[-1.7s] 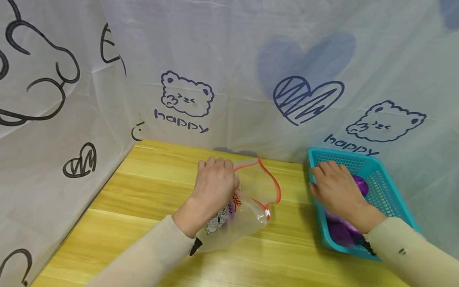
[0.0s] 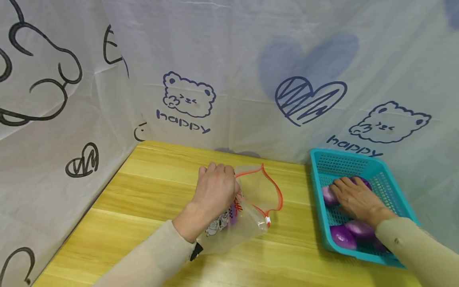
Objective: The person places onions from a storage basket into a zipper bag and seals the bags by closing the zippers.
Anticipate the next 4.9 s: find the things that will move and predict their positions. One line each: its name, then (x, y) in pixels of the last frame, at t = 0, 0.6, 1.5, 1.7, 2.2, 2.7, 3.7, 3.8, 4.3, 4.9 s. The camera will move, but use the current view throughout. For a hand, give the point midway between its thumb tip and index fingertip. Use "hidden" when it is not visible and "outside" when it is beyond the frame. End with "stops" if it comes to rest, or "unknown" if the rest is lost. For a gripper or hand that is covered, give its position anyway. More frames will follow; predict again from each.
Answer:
clear zipper bag with red zip: (242, 213) (241, 212) (241, 213) (241, 213) (240, 214) (239, 214) (235, 217) (235, 217) (232, 216) (237, 218)
pale purple onion: (331, 195) (333, 189) (330, 173) (327, 171) (314, 169) (298, 170) (259, 196) (259, 198) (239, 207) (240, 208)
right hand: (326, 196) (330, 191) (328, 173) (325, 173) (313, 171) (298, 171) (261, 195) (260, 197) (263, 193) (271, 193)

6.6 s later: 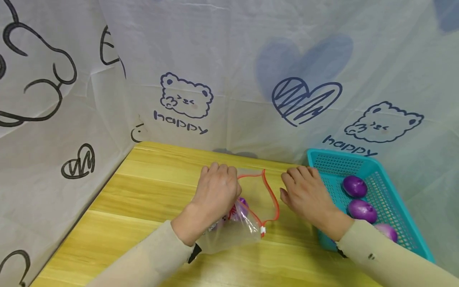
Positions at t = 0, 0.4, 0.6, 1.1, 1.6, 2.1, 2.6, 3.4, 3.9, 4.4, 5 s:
purple onion: (340, 235) (340, 235) (340, 235) (339, 233) (332, 213) (331, 211) (330, 209) (330, 202) (333, 195) (334, 186) (322, 170)
right hand: (282, 182) (311, 184) (322, 196) (328, 222) (325, 210) (325, 207) (323, 206) (324, 200) (328, 193) (328, 186) (317, 171)

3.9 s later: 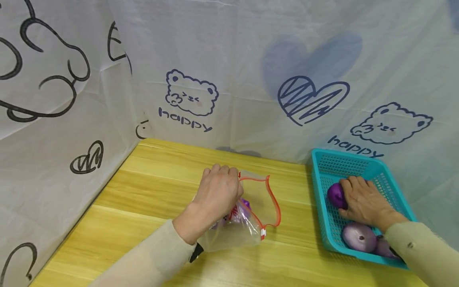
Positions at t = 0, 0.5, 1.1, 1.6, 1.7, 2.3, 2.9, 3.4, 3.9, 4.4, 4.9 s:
clear zipper bag with red zip: (241, 217) (241, 216) (239, 216) (238, 216) (239, 216) (235, 217) (233, 218) (231, 211) (236, 201) (236, 204) (239, 206)
pale purple onion: (242, 210) (242, 210) (241, 210) (241, 209) (241, 209) (238, 209) (234, 211) (231, 211) (229, 206) (231, 207) (234, 207)
purple onion: (338, 195) (339, 186) (327, 170) (310, 168) (305, 169) (264, 185) (245, 185) (238, 183) hidden hidden hidden
left hand: (231, 183) (231, 183) (229, 182) (229, 181) (228, 181) (230, 178) (231, 177) (224, 173) (226, 168) (230, 169) (234, 174)
right hand: (332, 194) (333, 187) (322, 171) (307, 170) (302, 171) (264, 186) (248, 187) (268, 199) (267, 185) (274, 182) (274, 180)

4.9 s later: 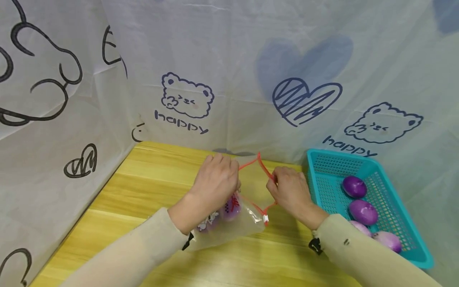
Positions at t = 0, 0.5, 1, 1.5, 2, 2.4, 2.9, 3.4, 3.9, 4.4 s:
purple onion: (363, 212) (363, 212) (363, 212) (363, 212) (363, 212) (363, 212) (363, 212) (358, 203) (357, 200) (352, 187)
right hand: (270, 180) (270, 179) (290, 178) (325, 182) (342, 192) (352, 201) (354, 201) (349, 201) (351, 201) (347, 190)

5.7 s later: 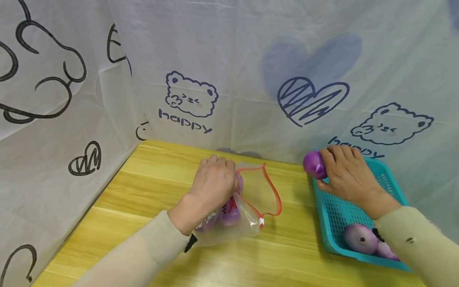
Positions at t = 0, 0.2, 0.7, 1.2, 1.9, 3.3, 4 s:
clear zipper bag with red zip: (237, 210) (236, 209) (227, 211) (226, 210) (229, 206) (236, 210) (235, 210)
pale purple onion: (229, 214) (229, 213) (221, 212) (221, 212) (217, 213) (235, 213) (233, 218)
purple onion: (316, 165) (294, 169) (250, 192) (249, 203) (243, 200) (250, 196) (249, 201)
left hand: (228, 174) (227, 173) (226, 170) (225, 169) (219, 167) (231, 174) (226, 175)
right hand: (315, 166) (295, 170) (251, 191) (247, 197) (266, 194) (276, 187) (278, 188)

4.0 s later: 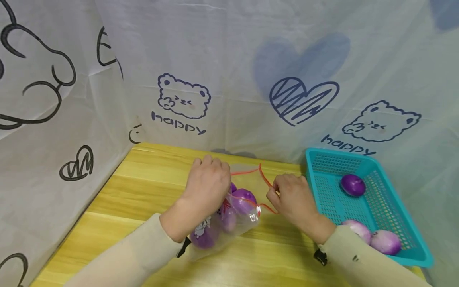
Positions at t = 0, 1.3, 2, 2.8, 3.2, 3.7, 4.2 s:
dark purple onion: (352, 185) (352, 185) (349, 185) (348, 185) (348, 185) (344, 186) (340, 184)
left hand: (219, 176) (224, 178) (225, 179) (225, 181) stops
right hand: (272, 188) (310, 168) (344, 176) (344, 181) (346, 181) (341, 182) (336, 184)

